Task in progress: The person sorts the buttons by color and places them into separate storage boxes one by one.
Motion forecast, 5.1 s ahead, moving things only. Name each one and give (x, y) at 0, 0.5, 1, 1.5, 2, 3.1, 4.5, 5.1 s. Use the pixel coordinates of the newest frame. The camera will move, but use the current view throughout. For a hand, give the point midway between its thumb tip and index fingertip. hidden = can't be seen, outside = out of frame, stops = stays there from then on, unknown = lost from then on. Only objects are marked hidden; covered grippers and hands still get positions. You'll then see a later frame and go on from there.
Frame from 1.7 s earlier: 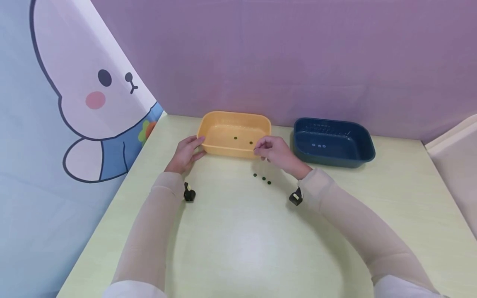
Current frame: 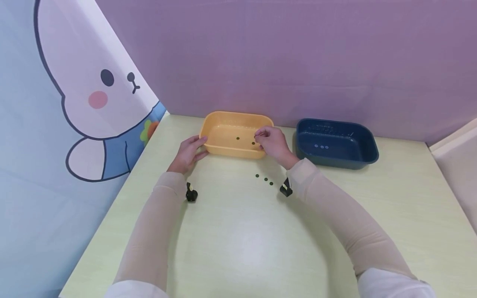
small dark green button: (257, 175) (257, 175) (257, 175) (257, 175) (257, 175) (257, 175) (258, 174) (255, 163)
right hand: (254, 136) (252, 134) (252, 130) (253, 131) (254, 148) (256, 176) (258, 174) (253, 164)

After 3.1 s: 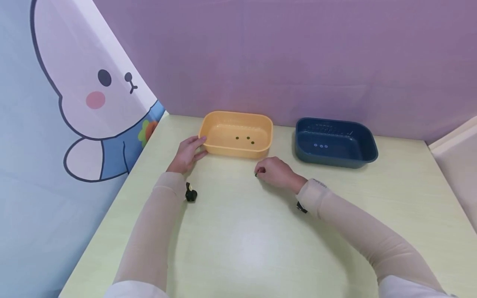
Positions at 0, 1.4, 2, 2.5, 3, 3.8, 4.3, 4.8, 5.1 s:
small dark green button: (256, 175) (256, 173) (253, 162) (251, 149) (248, 142) hidden hidden hidden hidden
right hand: (255, 175) (256, 174) (252, 164) (249, 150) (246, 142) (248, 135) (247, 139) (262, 176) (264, 179)

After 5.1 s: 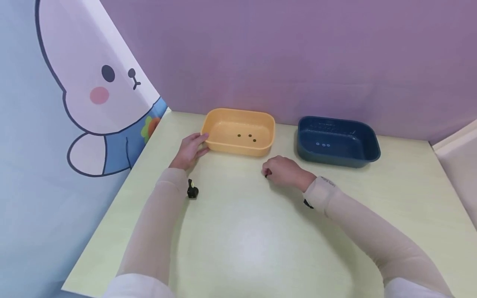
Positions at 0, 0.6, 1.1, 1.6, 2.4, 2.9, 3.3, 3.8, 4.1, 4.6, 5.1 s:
small dark green button: (266, 175) (267, 175) (266, 176) (261, 166) (262, 157) (261, 150) (259, 145) (254, 138) (250, 137) (246, 135) (246, 133)
right hand: (265, 177) (266, 177) (267, 177) (260, 167) (261, 157) (261, 151) (258, 146) (252, 139) (248, 137) (245, 136) (245, 133)

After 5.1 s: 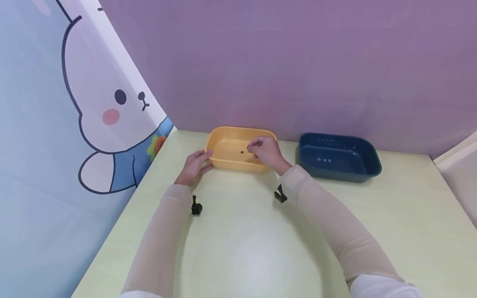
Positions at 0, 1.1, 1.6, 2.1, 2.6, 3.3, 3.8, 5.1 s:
small dark green button: (248, 148) (229, 142) stops
small dark green button: (275, 192) (275, 192) (274, 191) (274, 191) (273, 190) (263, 180) (252, 163) (254, 152)
right hand: (247, 148) (262, 169) (273, 191) (274, 191) (275, 192) (263, 184) (251, 165) (249, 136)

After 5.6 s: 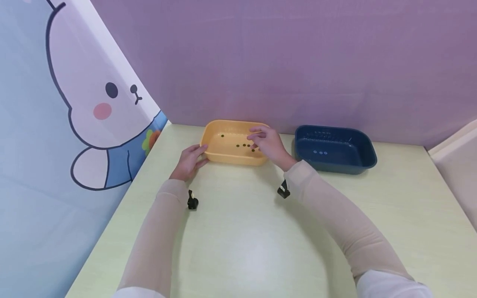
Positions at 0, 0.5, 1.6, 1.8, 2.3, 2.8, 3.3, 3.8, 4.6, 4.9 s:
yellow storage box: (236, 142) (236, 142) (236, 142) (237, 143) (240, 144) (243, 144) (248, 143) (251, 143) stops
left hand: (204, 145) (204, 145) (204, 144) (204, 143) (206, 143) (210, 143) (216, 143) (218, 143) stops
right hand: (248, 133) (250, 134) (267, 151) (265, 154) (266, 159) (271, 158) (275, 158) (277, 158) stops

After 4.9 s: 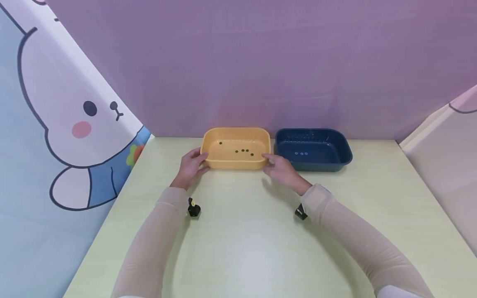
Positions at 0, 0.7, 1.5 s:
right hand: (261, 161) (267, 161) (284, 162)

